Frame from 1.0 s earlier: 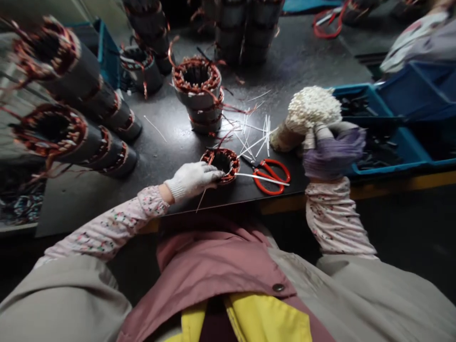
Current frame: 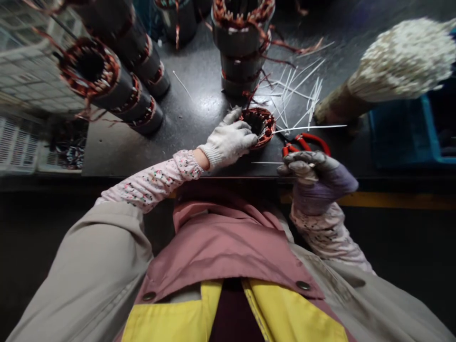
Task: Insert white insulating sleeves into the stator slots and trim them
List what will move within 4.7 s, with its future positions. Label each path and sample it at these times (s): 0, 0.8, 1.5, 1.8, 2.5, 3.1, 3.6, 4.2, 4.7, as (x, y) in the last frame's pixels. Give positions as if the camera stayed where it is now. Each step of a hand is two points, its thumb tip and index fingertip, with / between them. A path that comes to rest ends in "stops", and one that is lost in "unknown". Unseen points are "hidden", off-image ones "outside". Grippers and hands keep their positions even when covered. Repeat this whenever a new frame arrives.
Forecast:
copper-wound stator: (256, 129) (254, 128) (254, 127) (254, 128) (252, 128) (253, 127) (253, 124) (250, 130) (247, 137)
red-handled scissors: (299, 146) (299, 146) (299, 146) (299, 146) (299, 146) (299, 146) (299, 146) (299, 146) (303, 175)
white insulating sleeve: (267, 162) (262, 168) (252, 147) (254, 155) (255, 156) (254, 155) (256, 146) (264, 157) (264, 157)
left hand: (249, 149)/(254, 144) (248, 149)/(253, 141) (249, 147)/(256, 128) (253, 146)/(256, 145) (253, 146)/(258, 147) (254, 145)/(257, 145) (253, 145)/(257, 145) (249, 155)/(253, 137) (246, 156)/(249, 144)
right hand: (289, 160)/(291, 161) (268, 204)/(260, 200) (253, 174)/(246, 169) (255, 161)/(257, 163) (251, 155)/(254, 161) (256, 159)/(255, 164) (255, 154)/(260, 158) (333, 112)/(315, 120) (298, 173)/(299, 156)

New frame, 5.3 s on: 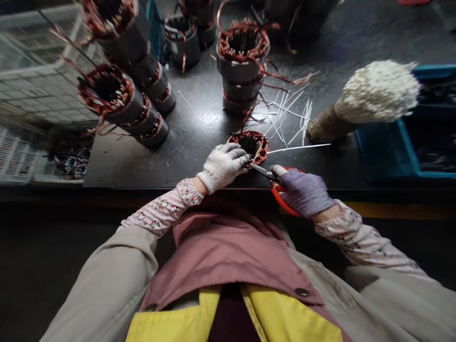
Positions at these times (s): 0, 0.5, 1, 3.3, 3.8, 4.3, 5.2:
copper-wound stator: (248, 150) (248, 149) (246, 148) (86, 70) (75, 65) stops
copper-wound stator: (243, 51) (243, 51) (243, 51) (243, 51) (243, 51) (248, 25) (235, 146)
red-handled scissors: (278, 185) (284, 182) (290, 169) (287, 179) (283, 168) (287, 158) (294, 160)
left hand: (247, 170)/(249, 159) (243, 170)/(245, 160) (248, 169)/(247, 144) (119, 90)/(79, 42) (219, 76)/(232, 29) (244, 93)/(259, 29) (224, 163)/(231, 157)
right hand: (275, 183)/(272, 169) (280, 179)/(277, 166) (281, 165)/(279, 150) (280, 176)/(279, 159) (286, 163)/(288, 154) (301, 149)/(299, 139) (369, 124)/(398, 111)

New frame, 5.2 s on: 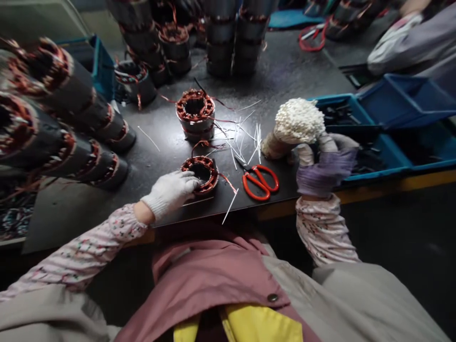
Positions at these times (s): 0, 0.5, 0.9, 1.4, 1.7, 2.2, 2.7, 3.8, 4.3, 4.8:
copper-wound stator: (199, 177) (202, 175) (207, 173) (209, 171) (209, 172) (209, 171) (207, 175) (201, 178) (204, 173) (214, 174)
white insulating sleeve: hidden hidden hidden (224, 205) (220, 206) (224, 205) (214, 194) (215, 182) (253, 165) (253, 165)
left hand: (191, 195)/(199, 187) (198, 195)/(203, 182) (208, 192)/(212, 181) (210, 189)/(212, 172) (211, 189)/(212, 174) (210, 189)/(212, 174) (209, 186)/(208, 167) (209, 192)/(214, 187) (189, 182)/(200, 181) (208, 190)/(219, 186)

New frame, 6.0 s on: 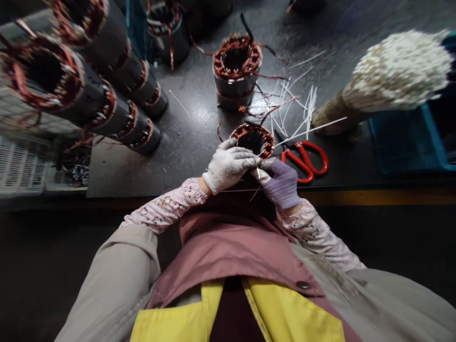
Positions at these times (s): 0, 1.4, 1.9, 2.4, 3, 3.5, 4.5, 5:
copper-wound stator: (252, 143) (252, 144) (250, 150) (253, 144) (261, 141) stops
white insulating sleeve: hidden hidden hidden hidden (265, 178) (266, 164) (263, 159) (275, 160)
left hand: (253, 164)/(259, 164) (240, 159)/(252, 160) (239, 161)/(251, 160) (247, 156)/(259, 152) (258, 159)/(263, 148) (262, 156)/(265, 154) (263, 155)/(266, 155) (257, 166)/(263, 151)
right hand: (253, 171)/(255, 173) (411, 80)/(410, 74) outside/(452, 52) unknown

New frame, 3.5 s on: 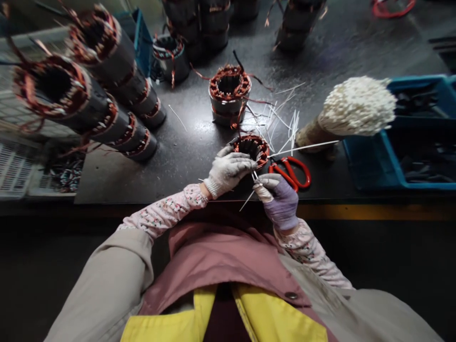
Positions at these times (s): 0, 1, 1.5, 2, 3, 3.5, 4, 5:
copper-wound stator: (250, 154) (250, 154) (249, 157) (243, 162) (241, 161) (240, 157) (181, 119) (180, 115)
copper-wound stator: (229, 89) (229, 89) (229, 89) (229, 89) (229, 89) (229, 89) (229, 89) (242, 160)
red-handled scissors: (286, 169) (286, 169) (286, 169) (296, 189) (287, 192) (284, 173) (281, 164) (291, 164)
white insulating sleeve: (255, 177) (253, 171) (263, 173) (272, 174) hidden hidden hidden hidden
left hand: (252, 169)/(254, 167) (252, 168)/(255, 169) (247, 178)/(253, 165) (240, 179)/(245, 169) (233, 178)/(242, 171) (241, 176)/(259, 165) (202, 124)/(213, 112) (243, 180)/(255, 170)
right hand: (257, 186)/(256, 185) (254, 188)/(258, 192) (306, 151)/(292, 157) (291, 193)/(294, 174) (281, 188)/(279, 174) (278, 172)/(277, 157) (290, 166)/(290, 157) (451, 154)/(412, 170)

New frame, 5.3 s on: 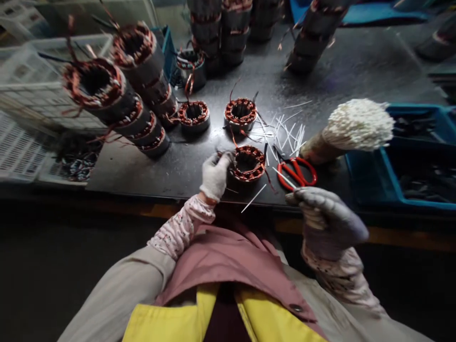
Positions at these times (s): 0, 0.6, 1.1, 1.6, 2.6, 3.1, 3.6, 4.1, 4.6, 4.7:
copper-wound stator: (248, 165) (248, 162) (249, 162) (249, 161) (246, 166) (255, 165) (256, 164) (260, 162) stops
white insulating sleeve: (312, 172) (257, 194) (254, 195) (254, 184) (260, 168) (308, 158) stops
white insulating sleeve: hidden hidden hidden hidden hidden hidden (338, 143) (277, 186) (262, 194) (266, 197)
left hand: (231, 152)/(237, 155) (245, 179)/(243, 171) (241, 179)/(252, 161) (253, 175)/(255, 175) (251, 180)/(257, 178) (248, 179)/(251, 172) (243, 176)/(254, 175) (254, 177)/(259, 176) (256, 178)/(263, 168) (257, 178)/(263, 169)

